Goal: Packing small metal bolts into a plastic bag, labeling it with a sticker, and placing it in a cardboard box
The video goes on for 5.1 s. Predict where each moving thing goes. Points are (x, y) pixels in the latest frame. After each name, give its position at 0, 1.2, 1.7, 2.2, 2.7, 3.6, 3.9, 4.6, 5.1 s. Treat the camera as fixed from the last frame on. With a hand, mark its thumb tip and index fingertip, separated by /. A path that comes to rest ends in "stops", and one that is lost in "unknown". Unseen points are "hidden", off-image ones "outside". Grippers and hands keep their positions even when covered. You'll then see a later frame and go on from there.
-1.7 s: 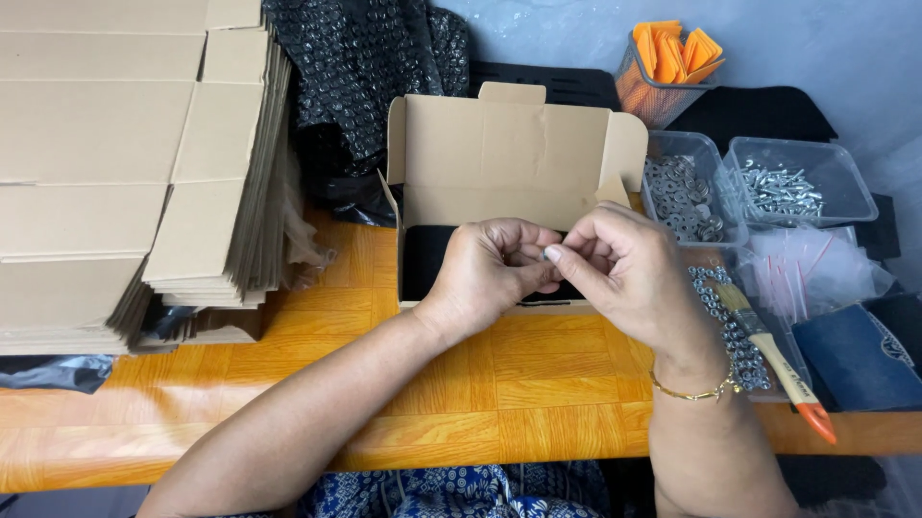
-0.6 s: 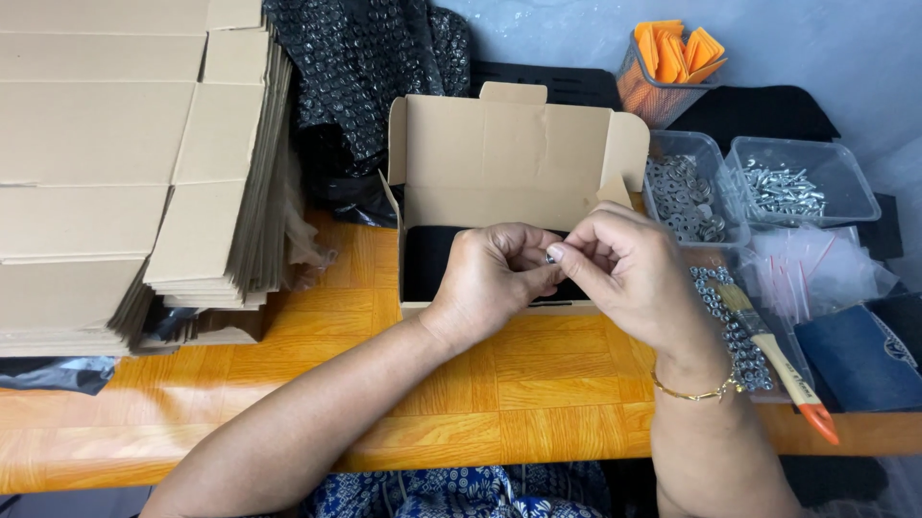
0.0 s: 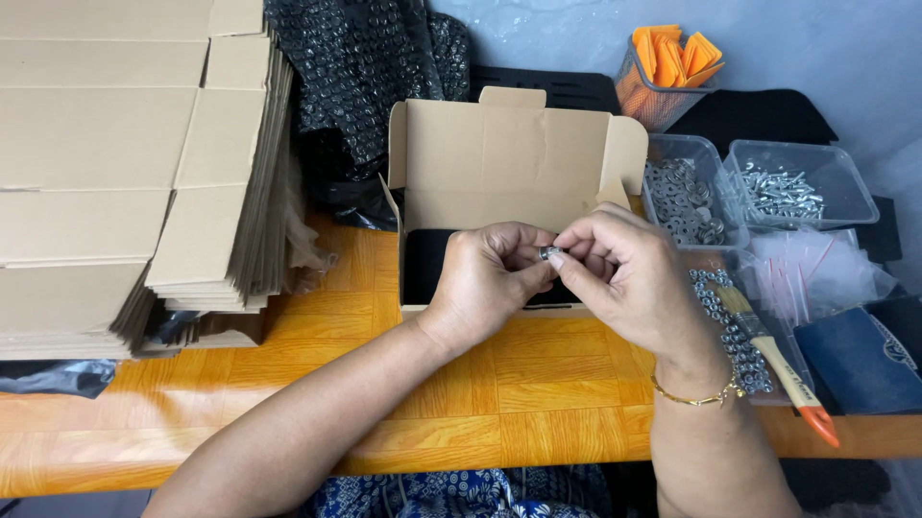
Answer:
small metal bolt with washer and nut: (547, 253) (545, 250) (543, 249) (544, 253) (542, 249) (545, 251) (545, 250) (557, 235) (552, 241)
left hand: (560, 269)/(556, 246) (550, 263)/(550, 240) (550, 260)/(549, 238) (549, 260)/(554, 242) (545, 259)/(548, 238) (547, 261)/(550, 244) (547, 258)/(549, 238) (541, 230)/(551, 223) (539, 221)/(552, 248)
right hand: (553, 255)/(558, 248) (548, 250)/(557, 241) (550, 247)/(554, 248) (554, 244)/(557, 255) (554, 246)/(557, 258) (551, 250)/(553, 248) (548, 250)/(550, 245) (567, 232)/(557, 225) (559, 239)/(549, 227)

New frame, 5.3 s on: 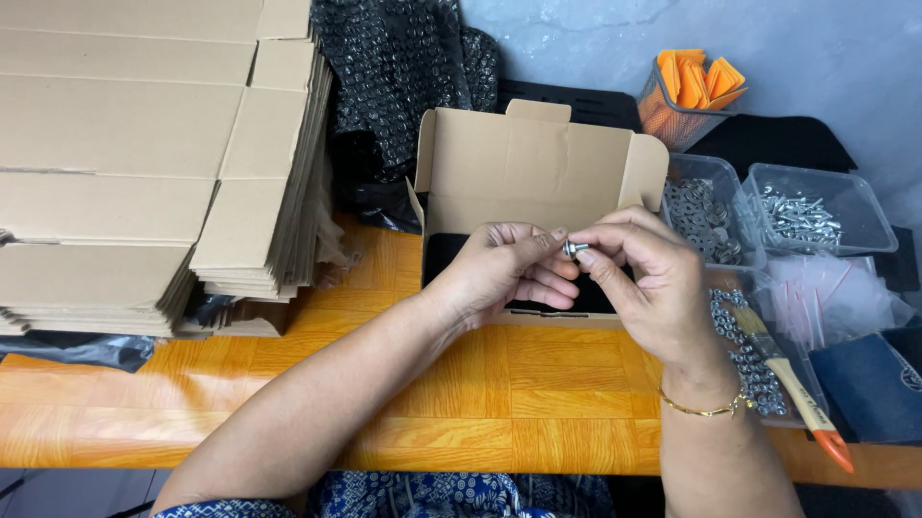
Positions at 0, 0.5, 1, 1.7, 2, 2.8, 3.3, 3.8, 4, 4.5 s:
left hand: (565, 232)/(571, 259) (568, 238)/(571, 261) (573, 247)/(575, 260) (576, 248)/(577, 252) (576, 250)/(576, 249) (572, 248)/(573, 247) (572, 244)/(572, 244) (572, 248)/(572, 250) stops

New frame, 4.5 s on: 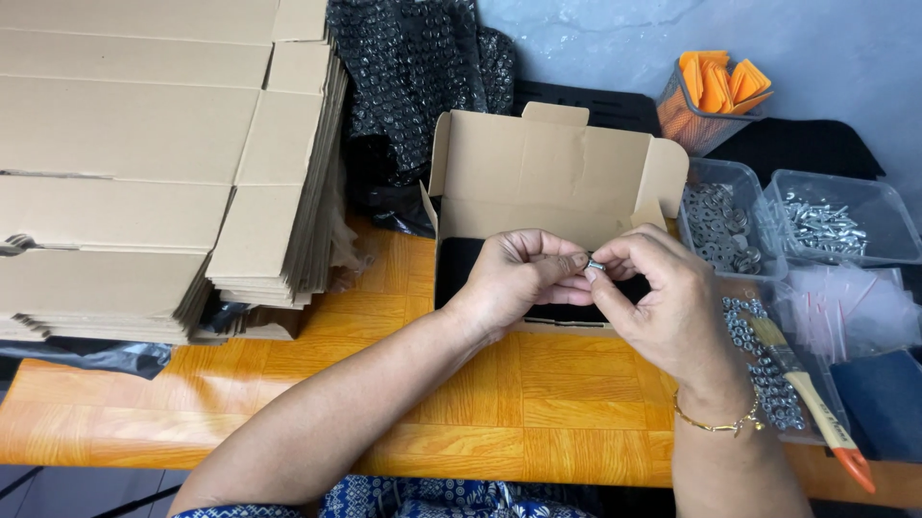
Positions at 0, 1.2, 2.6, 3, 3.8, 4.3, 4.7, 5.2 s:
small metal bolt with washer and nut: (595, 265) (591, 263) (590, 260) (591, 262) (592, 257) (601, 261) (585, 284) (554, 286)
left hand: (587, 261)/(588, 261) (583, 260)/(584, 261) (584, 261)/(584, 261) (586, 263)/(583, 263) (588, 266)/(586, 258) (581, 269)/(582, 263) (550, 302)/(551, 293) (543, 296)/(551, 289)
right hand: (590, 265)/(594, 260) (587, 264)/(593, 260) (597, 262)/(599, 264) (598, 259)/(600, 264) (593, 264)/(598, 264) (598, 268)/(601, 255) (586, 293)/(591, 284) (567, 291)/(565, 289)

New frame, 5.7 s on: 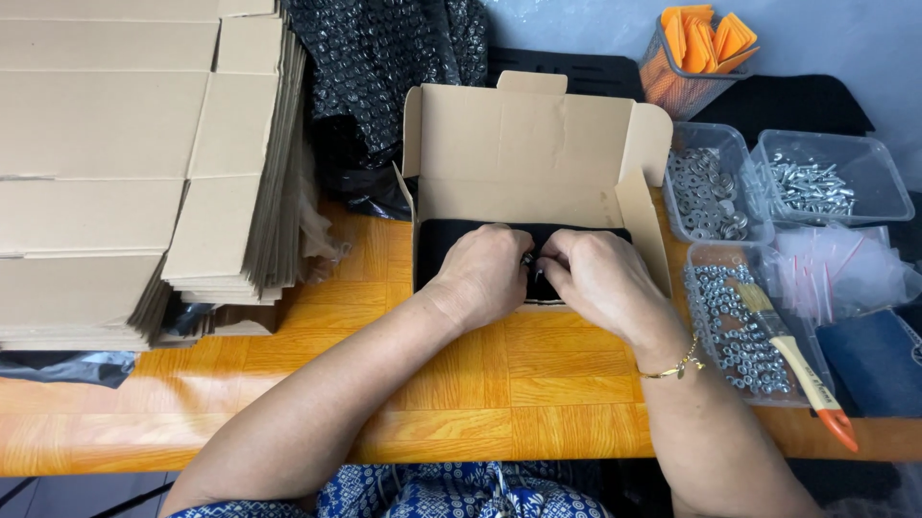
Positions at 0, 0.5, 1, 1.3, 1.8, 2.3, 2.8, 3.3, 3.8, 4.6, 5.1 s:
left hand: (519, 268)/(527, 262) (517, 240)/(521, 232) (520, 259)/(532, 265) (515, 267)/(528, 269) (516, 265)/(528, 269) (519, 266)/(527, 270) (514, 261)/(527, 268) (533, 220)/(526, 232) (525, 214)/(518, 225) (556, 229)/(532, 251) (557, 233)/(535, 254)
right hand: (550, 264)/(544, 262) (566, 244)/(564, 236) (530, 283)/(535, 273) (531, 283)/(537, 275) (542, 269)/(553, 270) (545, 260)/(551, 267) (561, 250)/(565, 255) (553, 240)/(558, 246) (651, 211)/(662, 211) (807, 262)/(865, 268) (846, 227)/(887, 246)

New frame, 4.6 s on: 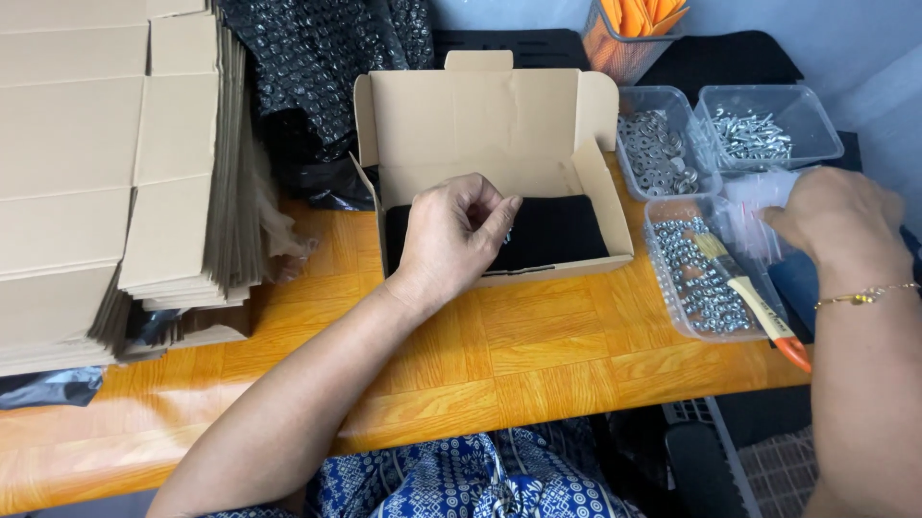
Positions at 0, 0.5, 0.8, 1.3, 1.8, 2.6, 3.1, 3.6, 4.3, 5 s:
small clear zip bag with red stripe: hidden hidden hidden hidden hidden (797, 192) (790, 206) (806, 165) (485, 179) (481, 211)
left hand: (516, 201)/(496, 224) (517, 205)/(499, 227) (519, 207)/(499, 230) (522, 212)/(504, 232) (524, 215)/(505, 235) (527, 215)/(508, 235) (530, 222)/(512, 241) (534, 219)/(515, 237) (479, 173)/(474, 169) (484, 188)/(487, 187)
right hand: (757, 209)/(808, 208) (788, 172)/(826, 186) (776, 190)/(807, 197) (798, 183)/(812, 178) (792, 189)/(785, 198) (842, 159)/(837, 179) (842, 210)/(849, 171) (869, 144)/(866, 104) (528, 197)/(534, 137) (500, 200)/(506, 218)

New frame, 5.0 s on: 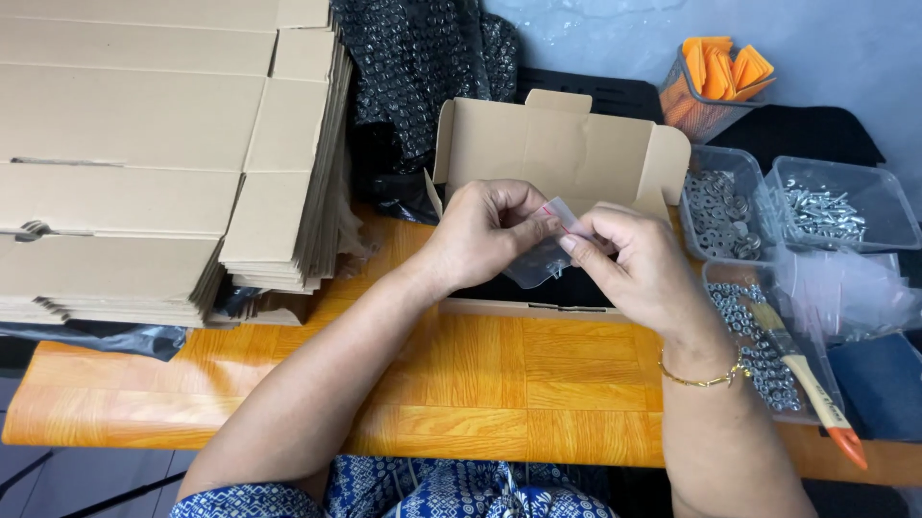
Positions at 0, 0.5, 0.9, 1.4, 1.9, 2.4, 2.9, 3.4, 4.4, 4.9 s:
small clear zip bag with red stripe: (545, 245) (548, 250) (544, 251) (551, 219) (543, 200) (533, 198) (548, 217) (561, 224) (543, 232) (539, 225)
left hand: (552, 223)/(555, 222) (556, 231)/(556, 235) (560, 229)/(557, 231) (545, 200)/(539, 189) (549, 206)/(550, 210) (545, 216)/(544, 222) (547, 222)/(544, 230) (556, 245)/(543, 263) (542, 248)/(530, 225) (547, 252)/(521, 217)
right hand: (566, 237)/(569, 255) (564, 240)/(567, 245) (574, 236)/(573, 244) (581, 219)/(586, 231) (552, 225)/(557, 228) (546, 235)/(548, 223) (569, 219)/(563, 238) (593, 209)/(585, 216) (538, 264)/(527, 264) (552, 267)/(552, 263)

